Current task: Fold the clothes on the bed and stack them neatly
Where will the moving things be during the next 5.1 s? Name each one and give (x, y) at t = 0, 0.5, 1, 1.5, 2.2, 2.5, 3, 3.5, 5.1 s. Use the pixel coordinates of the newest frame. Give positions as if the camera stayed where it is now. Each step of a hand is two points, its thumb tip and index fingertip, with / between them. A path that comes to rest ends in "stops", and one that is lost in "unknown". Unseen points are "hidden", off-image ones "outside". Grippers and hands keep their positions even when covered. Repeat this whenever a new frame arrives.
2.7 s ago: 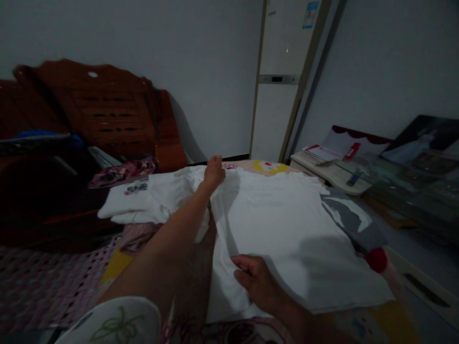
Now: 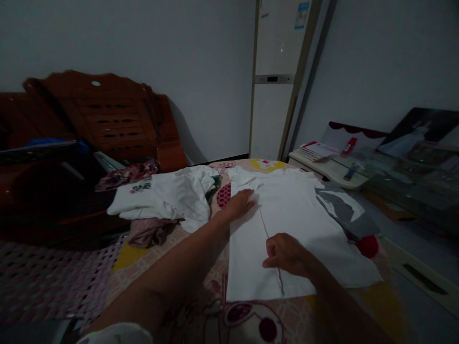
white T-shirt: (285, 220) (284, 216) (285, 217) (278, 216) (278, 217) (278, 216) (279, 216) (269, 214) (268, 214)
left hand: (251, 201)/(252, 192) (269, 226)/(267, 210) (279, 237)/(286, 236) (300, 291)/(297, 289) (302, 296)/(304, 291) (303, 287)/(306, 294) (303, 289)/(319, 274) (289, 248)/(296, 248) (295, 253)/(295, 255)
right hand: (267, 267)/(274, 262) (272, 242)/(277, 247) unknown

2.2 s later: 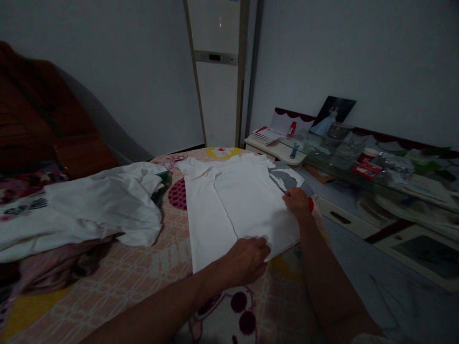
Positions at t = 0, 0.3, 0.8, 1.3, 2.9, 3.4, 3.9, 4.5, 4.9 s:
white T-shirt: (238, 203) (238, 201) (239, 201) (229, 202) (228, 203) (222, 207) stops
left hand: (265, 264)/(266, 259) (264, 257)/(268, 261) (265, 257)/(276, 241) (250, 228)/(256, 226) (256, 230)/(257, 232) (258, 240)/(259, 242) (258, 241)/(259, 242) (266, 251)/(264, 252) (260, 260)/(263, 259)
right hand: (286, 196)/(284, 197) (286, 193)/(285, 194) (287, 194)/(288, 198) (256, 216)/(250, 211) unknown

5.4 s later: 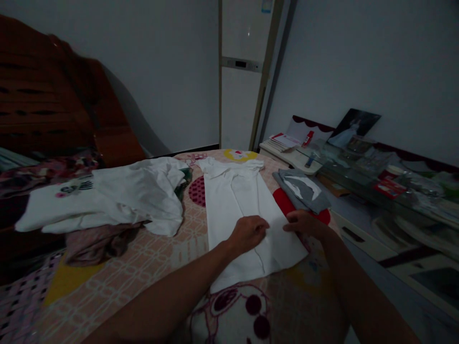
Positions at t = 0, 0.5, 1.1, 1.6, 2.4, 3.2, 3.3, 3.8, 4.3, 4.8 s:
left hand: (262, 232)/(270, 231) (257, 225)/(264, 224) (261, 225)/(269, 222) (265, 232)/(268, 228) (266, 231)/(269, 229) (264, 231)/(268, 229) (264, 231)/(268, 229) (256, 225)/(262, 222) (253, 223)/(260, 221) (253, 221)/(259, 221)
right hand: (282, 228)/(293, 228) (294, 235)/(291, 222) (274, 245)/(272, 248) (270, 235)/(271, 235) (270, 232)/(272, 234) (273, 236)/(273, 240) (276, 237)/(276, 241) (277, 240)/(276, 243) (274, 232)/(273, 238) (263, 221)/(264, 222)

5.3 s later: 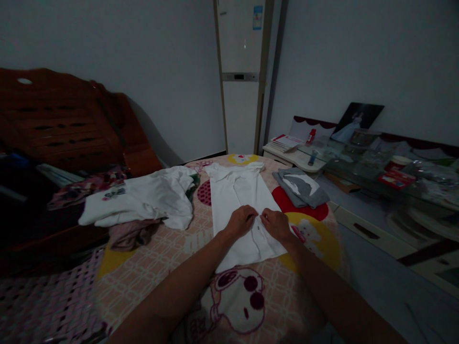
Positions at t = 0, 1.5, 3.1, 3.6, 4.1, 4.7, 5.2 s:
white T-shirt: (241, 201) (244, 205) (248, 213) stops
left hand: (252, 217)/(258, 216) (256, 225)/(262, 221) (254, 188)/(257, 182) unknown
right hand: (262, 216)/(264, 218) (267, 222)/(267, 223) (259, 209)/(258, 211) stops

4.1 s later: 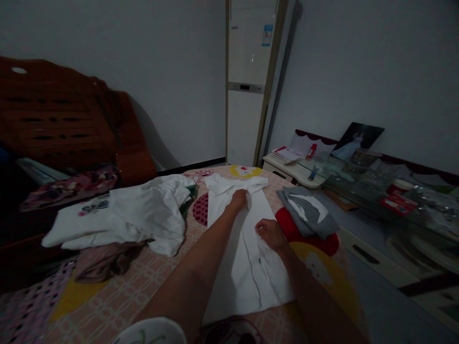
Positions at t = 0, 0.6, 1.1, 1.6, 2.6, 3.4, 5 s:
left hand: (242, 199)/(247, 194) (234, 199)/(234, 196) (235, 197)/(238, 194) (223, 212)/(226, 206) (239, 221)/(241, 209) (250, 225)/(258, 218) (220, 256)/(206, 261)
right hand: (257, 230)/(255, 231) (258, 229)/(255, 231) (258, 230)/(255, 230) (240, 241)/(244, 244) (250, 240)/(254, 243) (259, 250)/(263, 256) (269, 232)/(274, 237)

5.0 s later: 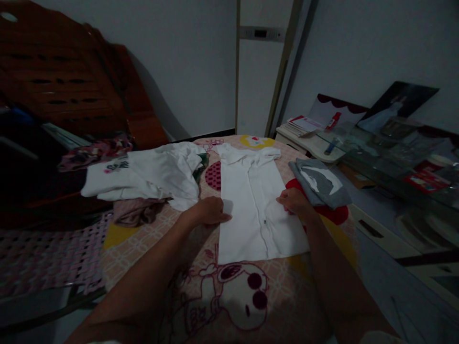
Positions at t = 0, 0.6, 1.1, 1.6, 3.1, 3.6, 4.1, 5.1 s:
white T-shirt: (255, 195) (255, 195) (254, 194) (254, 192) (254, 194) (253, 191) (250, 180) (246, 204)
left hand: (230, 216)/(218, 219) (223, 229)/(213, 231) (253, 255)/(254, 248) (253, 253)/(254, 254) (256, 247)/(263, 243) (238, 229)/(253, 224) (241, 210)/(248, 199) (232, 254)/(242, 258)
right hand: (277, 200)/(281, 204) (285, 205)/(288, 207) (294, 222)/(306, 225) (300, 232)/(305, 235) (290, 248)/(279, 244) (300, 228)/(292, 227) (271, 201)/(265, 196) (267, 252)/(260, 254)

